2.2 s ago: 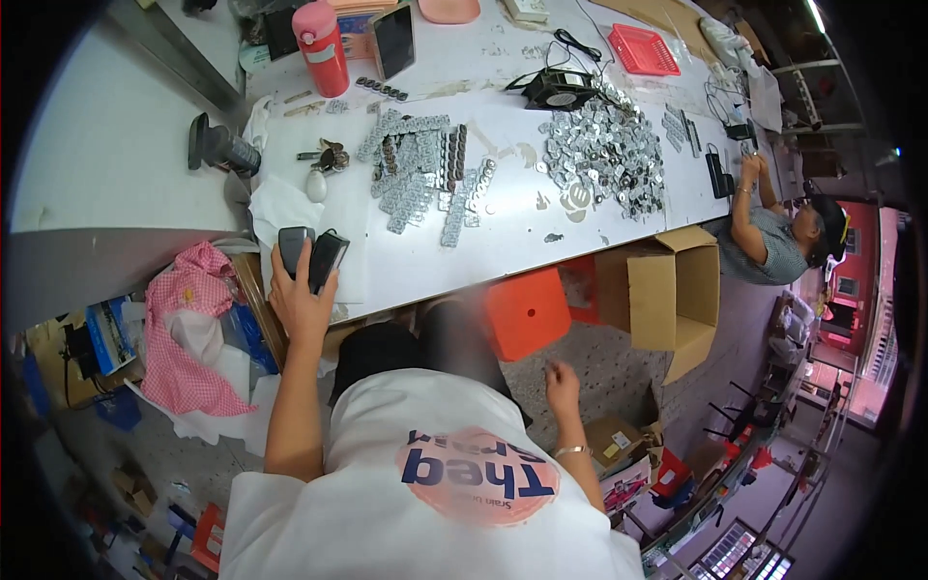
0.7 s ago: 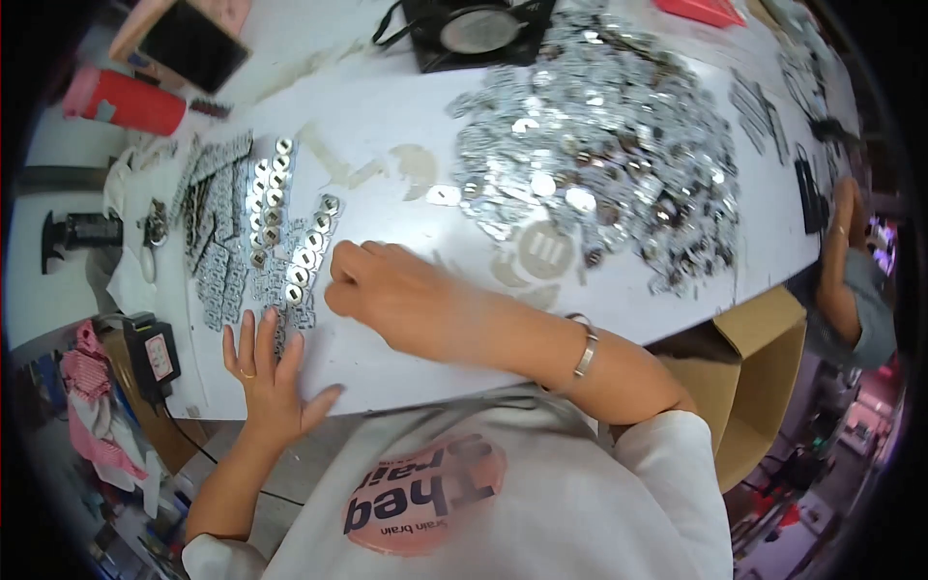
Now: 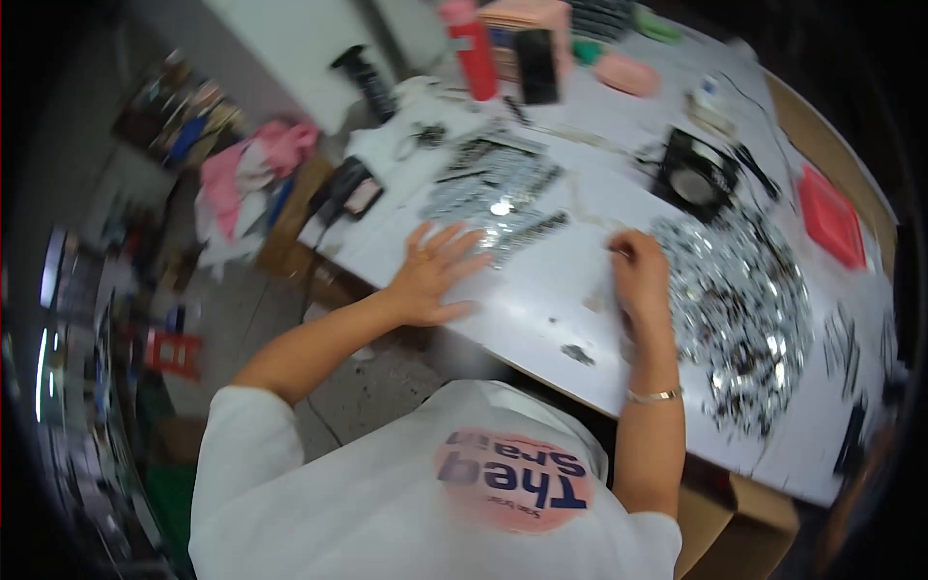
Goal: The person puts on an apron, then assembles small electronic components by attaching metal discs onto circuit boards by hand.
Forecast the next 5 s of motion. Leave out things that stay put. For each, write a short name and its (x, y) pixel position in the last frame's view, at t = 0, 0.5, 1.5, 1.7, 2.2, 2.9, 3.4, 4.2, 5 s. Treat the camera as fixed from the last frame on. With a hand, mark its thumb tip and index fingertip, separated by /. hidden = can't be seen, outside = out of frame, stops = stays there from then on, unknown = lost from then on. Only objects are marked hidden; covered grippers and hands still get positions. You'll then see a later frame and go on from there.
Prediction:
pink checkered apron: (249, 171) (249, 171) (193, 163) (196, 190) (281, 434) (455, 359) (563, 386) hidden (564, 408)
left hand: (471, 305)/(483, 259) (276, 188)/(240, 162) unknown
right hand: (622, 256)/(617, 245) (638, 253)/(635, 237) (481, 254)/(481, 213) (308, 301)/(323, 186) (613, 407)/(599, 378) (638, 399)/(630, 408) (696, 374)/(712, 367) (676, 376)/(682, 367) (670, 404)/(683, 398)

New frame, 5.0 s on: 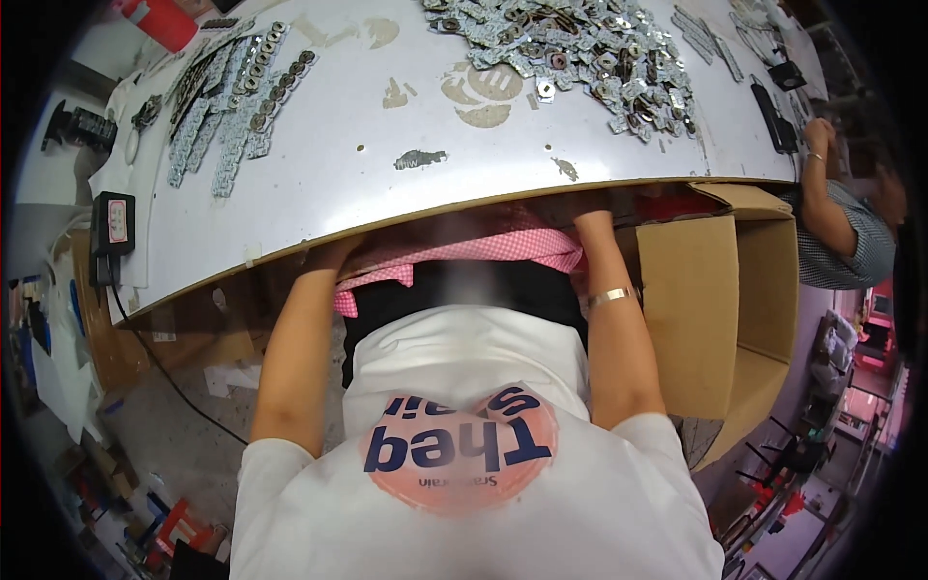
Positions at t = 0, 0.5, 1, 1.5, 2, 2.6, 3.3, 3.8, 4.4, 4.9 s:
pink checkered apron: (464, 252) (486, 244) (502, 250) (473, 271) (389, 279) (395, 280) (404, 282) stops
bunch of circuit board strips: (268, 80) (268, 80) (268, 80) (268, 80) (268, 80) (268, 80) (268, 80) (297, 111) (313, 80) (304, 50)
left hand: (353, 220)/(339, 200) (463, 84)/(457, 63) (664, 44)/(670, 27) outside (342, 263)/(332, 246) (314, 136)/(277, 94) (301, 141)/(258, 99) (306, 147)/(258, 104) (289, 133)/(281, 102) (296, 87)/(284, 84)
right hand: (566, 180)/(574, 169) (553, 176)/(569, 165) (579, 184)/(598, 182) (578, 189)/(596, 181) (479, 175)/(474, 155) (499, 263)/(479, 249) (404, 42)/(395, 51) (418, 34)/(407, 41) (385, 62)/(373, 51) (385, 48)/(356, 20)

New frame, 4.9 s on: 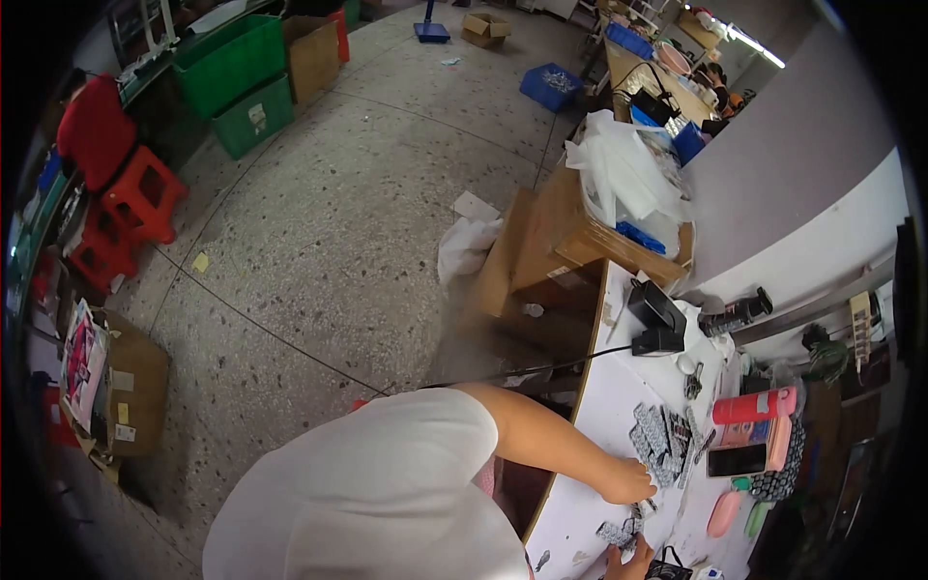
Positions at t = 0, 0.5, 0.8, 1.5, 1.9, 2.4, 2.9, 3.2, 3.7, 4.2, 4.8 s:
bunch of circuit board strips: (645, 506) (674, 549) outside outside outside stops
circuit board strip: hidden hidden (620, 556) (620, 556) (620, 556) (616, 529) (621, 513) stops
left hand: (628, 498)/(636, 490) (656, 553)/(686, 535) outside (586, 521)/(616, 532) (613, 510)/(634, 512) (608, 522)/(623, 523) outside outside outside outside outside
right hand: (612, 550)/(640, 539) (650, 543)/(640, 546) outside outside outside (603, 575)/(611, 562) outside outside outside outside outside

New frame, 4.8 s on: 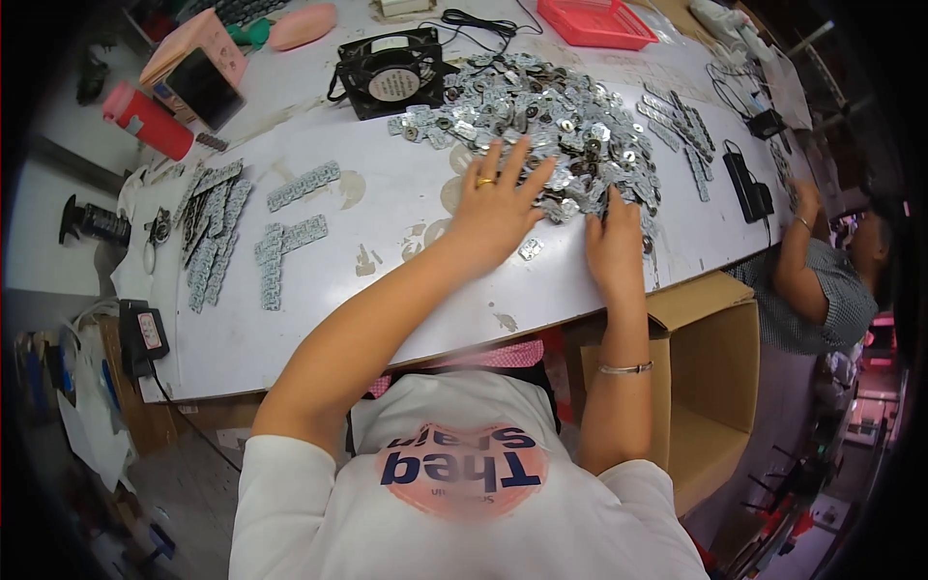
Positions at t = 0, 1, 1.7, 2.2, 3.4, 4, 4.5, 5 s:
circuit board strip: (303, 186) (319, 184) (344, 168) (370, 176) (373, 177) (373, 181) (367, 186) (358, 180)
small metal disc: hidden (398, 201) (385, 160) (406, 154) (420, 159) (434, 155) (410, 171) (416, 152)
left hand: (539, 213)/(549, 158) (325, 191)/(323, 168) (387, 176)/(377, 171) (377, 179)/(376, 166) (385, 180)/(382, 167) (385, 184)/(384, 172) (376, 185)/(376, 178) (378, 176)/(377, 165)
right hand: (594, 218)/(615, 186) (398, 203)/(382, 174) (394, 155)/(393, 118) (409, 152)/(410, 157) (416, 162)/(421, 176) (434, 162)/(440, 167) (411, 172)/(411, 193) (412, 158)/(412, 176)

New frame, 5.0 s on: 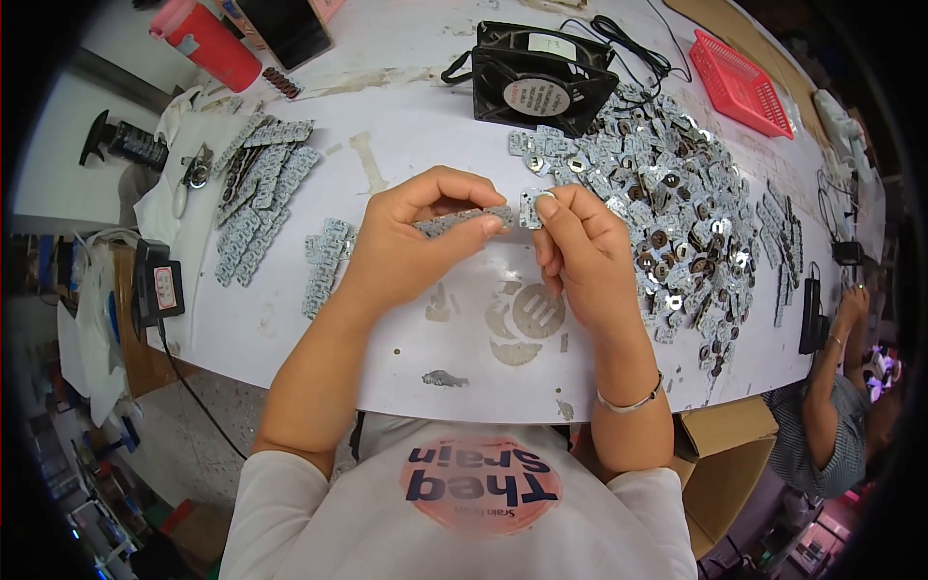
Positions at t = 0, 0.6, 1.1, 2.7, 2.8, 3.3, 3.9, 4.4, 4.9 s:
circuit board strip: (467, 220) (472, 215) (477, 213) (496, 216) (497, 220) (501, 239) (502, 211) (494, 216) (506, 209)
small metal disc: (545, 202) (544, 205) (541, 208) (539, 210) (553, 207) (532, 229) (536, 208) (527, 214) (537, 205)
left hand: (493, 221)/(494, 203) (496, 217)/(500, 200) (495, 219)/(501, 198) (496, 225)/(505, 208) (500, 220)/(506, 201) (496, 246)/(501, 228) (491, 215)/(496, 196) (492, 214)/(493, 194) (497, 217)/(502, 192)
right hand: (539, 208)/(530, 228) (542, 208)/(536, 230) (545, 216)/(547, 235) (539, 212)/(536, 230) (546, 217)/(549, 230) (529, 233)/(522, 252) (534, 213)/(528, 227) (534, 223)/(529, 228) (533, 208)/(527, 226)

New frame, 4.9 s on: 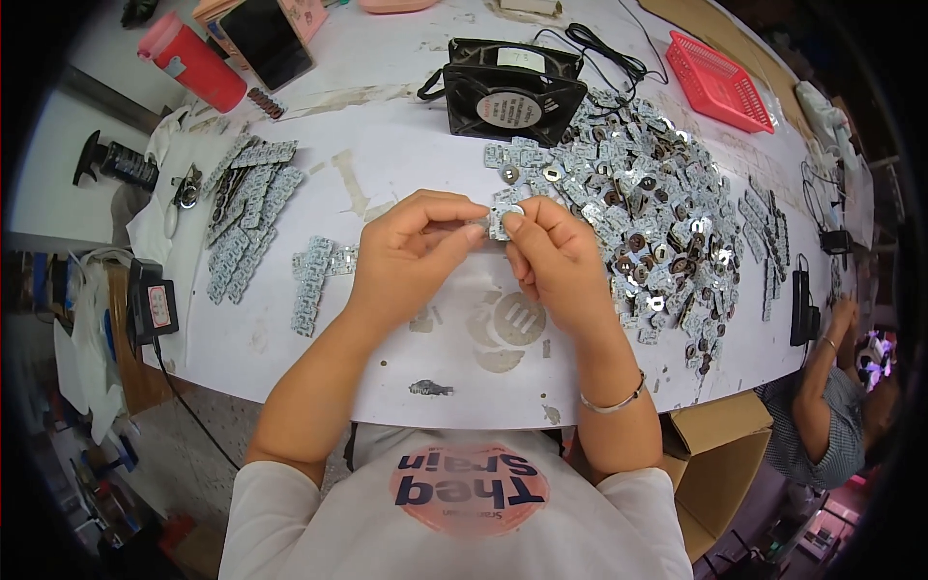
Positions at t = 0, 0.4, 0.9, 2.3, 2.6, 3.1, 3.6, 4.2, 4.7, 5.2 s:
circuit board strip: (481, 222) (463, 220) (476, 230) (471, 239) hidden hidden hidden hidden hidden hidden
circuit board strip: (310, 286) (310, 286) (310, 286) (310, 286) (316, 281) hidden hidden (446, 243) (438, 245) (448, 272)
circuit board strip: (341, 260) (341, 260) (341, 260) (341, 260) (341, 260) (399, 278) (348, 349) stops
small metal disc: (512, 216) (514, 221) (510, 224) (545, 210) (473, 228) (461, 216) (495, 218) (504, 208) (506, 216) (492, 248)
left hand: (473, 230)/(477, 206) (468, 228)/(471, 209) (474, 235)/(477, 215) (467, 261)/(463, 230) (337, 292)/(319, 252) (400, 249)/(400, 221) (451, 261)/(447, 243) (435, 240)/(429, 213) (451, 249)/(455, 232) (449, 261)/(454, 253)
right hand: (508, 220)/(503, 237) (510, 228)/(504, 240) (514, 231)/(509, 241) (546, 216)/(558, 221) (483, 239)/(480, 235) (466, 228)/(462, 229) (502, 213)/(490, 222) (511, 213)/(504, 214) (510, 219)/(500, 222) (489, 257)/(491, 274)

